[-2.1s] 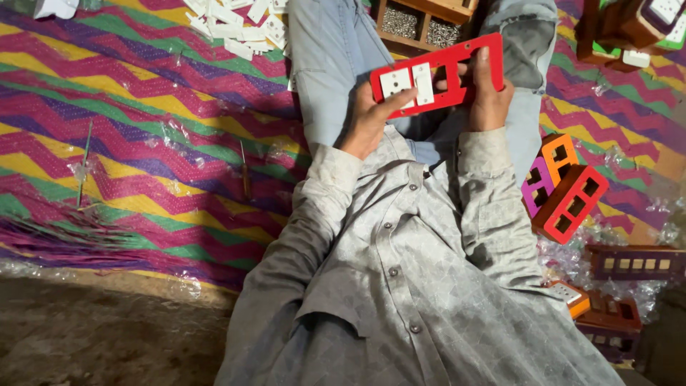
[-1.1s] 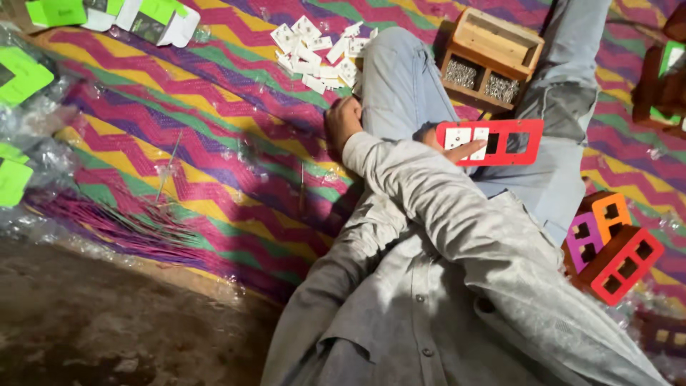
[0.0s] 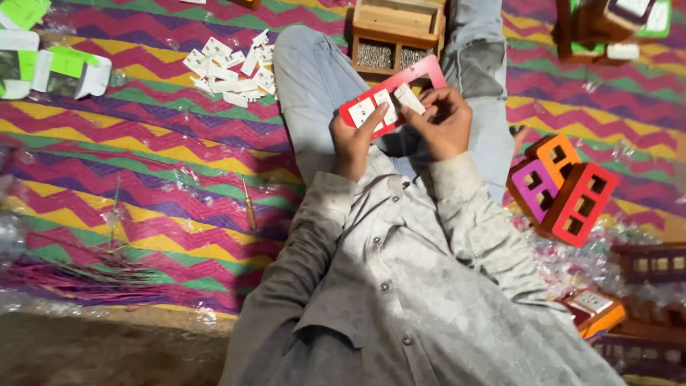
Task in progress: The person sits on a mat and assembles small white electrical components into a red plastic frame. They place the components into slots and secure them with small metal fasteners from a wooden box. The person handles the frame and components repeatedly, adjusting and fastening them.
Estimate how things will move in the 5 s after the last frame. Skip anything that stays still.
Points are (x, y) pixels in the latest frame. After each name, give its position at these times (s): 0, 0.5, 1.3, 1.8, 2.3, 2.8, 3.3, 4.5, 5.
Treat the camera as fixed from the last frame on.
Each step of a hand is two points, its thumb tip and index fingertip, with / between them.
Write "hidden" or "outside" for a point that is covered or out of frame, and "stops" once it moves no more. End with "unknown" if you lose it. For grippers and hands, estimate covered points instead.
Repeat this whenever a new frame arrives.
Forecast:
red plastic frame with white socket: (392, 99) (388, 98) (388, 100) (383, 94) (383, 93) (387, 97) (387, 96) (372, 89) (380, 94)
small white switch module: (409, 100) (395, 100) (393, 100) (384, 96) (385, 96) (391, 100) (391, 98) (373, 94) (382, 98)
left hand: (383, 109)/(381, 100) (378, 109)/(375, 103) (379, 110)/(370, 110) (367, 104)/(361, 96) (366, 106)/(365, 99) (373, 109)/(371, 100) (372, 107)/(370, 99) (354, 104)/(354, 97) (360, 107)/(358, 100)
right hand: (404, 107)/(424, 100) (390, 113)/(407, 105) (391, 112)/(406, 106) (451, 65)/(449, 64) (407, 73)/(411, 69) (409, 70)/(411, 64) (411, 59)/(416, 54) (429, 53)/(430, 45) (399, 83)/(405, 72)

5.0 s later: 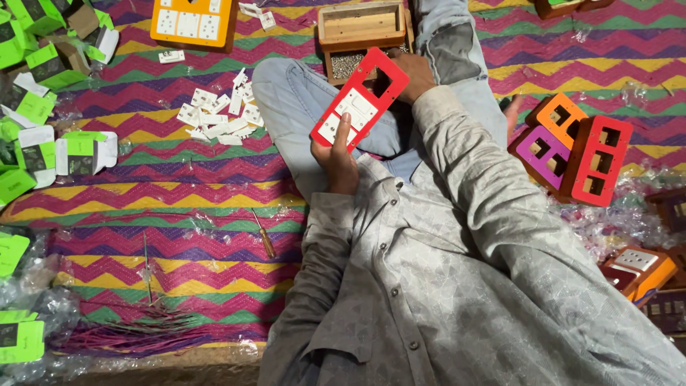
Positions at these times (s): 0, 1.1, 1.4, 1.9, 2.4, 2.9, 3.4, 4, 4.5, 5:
red plastic frame with white socket: (360, 100) (369, 100) (368, 102) (371, 108) (372, 109) (379, 110) (373, 99) (386, 98) (387, 101) (369, 98)
small white switch module: (363, 103) (373, 101) (377, 102) (378, 107) (379, 108) (387, 112) (382, 97) (389, 107) (387, 106) (367, 102)
left hand: (344, 117)/(341, 111) (358, 115)/(353, 108) (363, 116)/(354, 113) (374, 117)/(356, 122) (375, 118)/(356, 125) (382, 122)/(361, 123) (370, 119)/(326, 104) (397, 123)/(381, 89) (397, 125)/(375, 88) (375, 121)/(354, 97)
right hand: (381, 82)/(385, 69) (423, 45)/(423, 42) (379, 100)/(381, 93) (380, 102)/(385, 94) (380, 102)/(388, 93) (387, 102)/(404, 70) (411, 61)/(403, 75) (406, 64)/(401, 75) (407, 62)/(400, 75) (430, 43)/(397, 69)

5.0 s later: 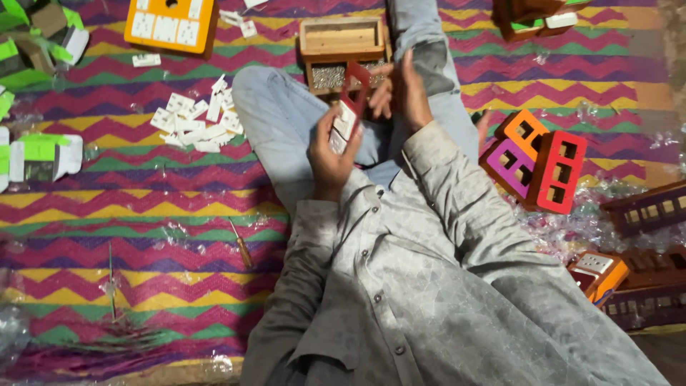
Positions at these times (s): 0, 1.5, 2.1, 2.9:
red plastic frame with white socket: (349, 109) (301, 117) (303, 116) (315, 117)
small white switch module: (347, 113) (303, 116) (304, 113) (316, 115)
small metal fastener: hidden hidden (324, 61) (328, 114)
left hand: (355, 131)/(335, 107) (286, 128)/(310, 104) (284, 125)/(308, 102) (292, 125)/(315, 112)
right hand: (407, 59)/(376, 82) (332, 67)/(336, 65) (325, 62)/(326, 56) (334, 117)/(332, 108)

